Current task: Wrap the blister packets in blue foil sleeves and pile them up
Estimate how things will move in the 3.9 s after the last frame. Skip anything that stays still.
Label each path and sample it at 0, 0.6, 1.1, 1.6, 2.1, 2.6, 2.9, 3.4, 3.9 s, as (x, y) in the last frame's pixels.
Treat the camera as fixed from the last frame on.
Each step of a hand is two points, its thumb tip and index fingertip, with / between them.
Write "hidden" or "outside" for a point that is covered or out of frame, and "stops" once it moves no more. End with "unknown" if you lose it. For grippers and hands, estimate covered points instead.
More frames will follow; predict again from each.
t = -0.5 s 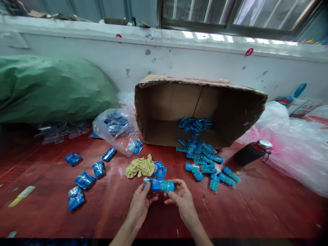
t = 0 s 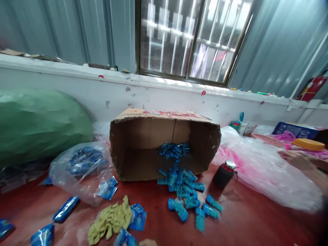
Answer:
blue foil sleeve: (128, 245) (131, 245) outside outside outside outside outside outside outside

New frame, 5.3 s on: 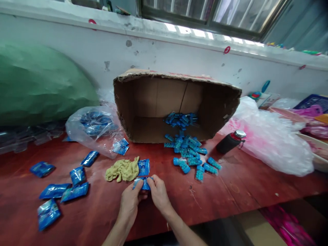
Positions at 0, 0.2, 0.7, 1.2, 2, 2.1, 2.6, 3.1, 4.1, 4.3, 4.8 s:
blue foil sleeve: (142, 184) (147, 185) (142, 184) (142, 185) (141, 186) (140, 186) (139, 185) (139, 186) (142, 189) (144, 189) (146, 190)
teal blister packet: (184, 167) (184, 167) (168, 171) (156, 187) (154, 188) (153, 188) (152, 188) (152, 188) (149, 195) (149, 195) (152, 199)
left hand: (145, 180)/(144, 183) (145, 183)/(145, 185) (138, 183)/(139, 188) (138, 183)/(139, 188) (137, 182)/(138, 187) (137, 182)/(138, 186) (135, 183)/(136, 182) (136, 184)/(135, 183) (143, 187)/(146, 183) (144, 186)/(148, 181) (148, 190)/(152, 184)
right hand: (149, 178)/(149, 187) (159, 174)/(159, 176) (168, 175)/(167, 166) (156, 193)/(150, 182) (154, 194)/(150, 185) (153, 195)/(149, 186) (154, 195)/(149, 189) (154, 192)/(150, 187) (149, 199)/(150, 180) (150, 199)/(151, 178) (151, 206)/(148, 177)

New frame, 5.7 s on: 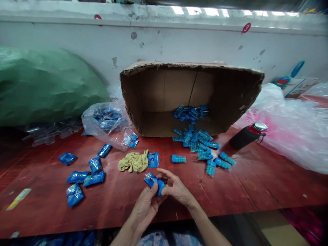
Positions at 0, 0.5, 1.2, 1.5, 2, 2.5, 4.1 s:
blue foil sleeve: (153, 182) (153, 183) (152, 182) (127, 183) (50, 195) stops
blue foil sleeve: hidden hidden hidden hidden hidden (150, 161) (137, 174)
left hand: (158, 182)/(161, 178) (160, 183)/(163, 176) (159, 184)/(161, 183) (127, 180)/(133, 178) (131, 170)/(127, 161) (134, 159)/(131, 157) (138, 172)/(136, 169)
right hand: (160, 195)/(158, 170) (161, 191)/(158, 171) (160, 183)/(155, 174) (147, 191)/(143, 176) (137, 168)/(135, 169) (157, 164)/(155, 164) (159, 161)/(156, 159)

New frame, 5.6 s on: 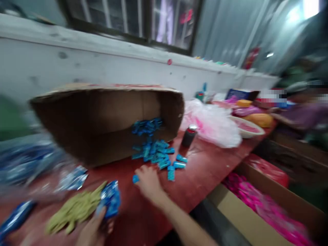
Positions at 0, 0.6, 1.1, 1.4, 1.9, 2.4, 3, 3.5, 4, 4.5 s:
blue foil sleeve: (110, 204) (104, 217) (102, 220) (106, 224) (101, 226) (95, 236) (94, 236) (92, 235) (91, 236) (87, 237)
teal blister packet: (138, 178) (129, 192) (130, 190) (114, 204) (114, 204) (117, 211) (120, 216) (112, 217) (112, 221) (104, 233)
left hand: (110, 206)/(109, 210) (100, 221)/(101, 227) (99, 223)/(102, 228) (104, 226)/(104, 229) (96, 227)/(102, 232) (88, 237)/(93, 245) (85, 237)/(90, 244) (84, 237)/(91, 241) (85, 235)/(93, 236) (90, 230)/(91, 232)
right hand: (137, 184)/(138, 176) (134, 194)/(127, 186) (135, 182)/(131, 178) (134, 188)/(130, 186) (108, 216)/(105, 207) (118, 205)/(115, 201) (118, 213)/(120, 206) (114, 208)/(118, 201) (112, 218)/(118, 211) (106, 231)/(112, 218)

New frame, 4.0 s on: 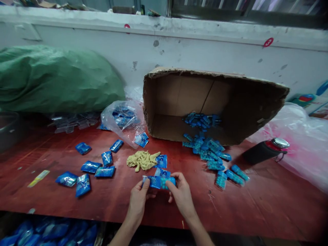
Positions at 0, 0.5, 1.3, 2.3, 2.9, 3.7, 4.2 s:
blue foil sleeve: (153, 182) (150, 181) (156, 183) (159, 183) (160, 184) (118, 169) (118, 168)
teal blister packet: (166, 182) (161, 186) (161, 191) (164, 192) (166, 193) hidden hidden
left hand: (150, 179)/(152, 182) (152, 178)/(151, 179) (155, 179)/(159, 178) (161, 181)/(165, 180) (165, 186)/(168, 183) (116, 172)/(127, 169) (145, 170)/(141, 163)
right hand: (167, 181)/(170, 178) (163, 186)/(165, 180) (159, 196)/(165, 172) (162, 204)/(163, 170) (164, 205)/(162, 173) (162, 183)/(160, 176) (150, 166)/(148, 165)

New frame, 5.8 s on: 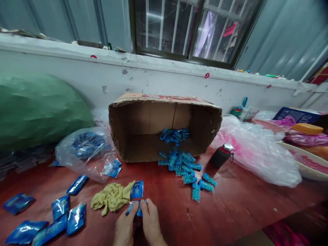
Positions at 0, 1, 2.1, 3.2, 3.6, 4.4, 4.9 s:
blue foil sleeve: (136, 208) hidden (134, 228) (123, 225) (122, 224) (123, 224) (122, 227)
teal blister packet: hidden (159, 170) (155, 183) (140, 223) (140, 224) (140, 226) (138, 233)
right hand: (142, 200)/(142, 210) (158, 174)/(158, 169) (142, 216)/(137, 205) (141, 220)/(139, 212) (140, 223)/(140, 213) (141, 226)/(141, 215) (139, 232)/(137, 221)

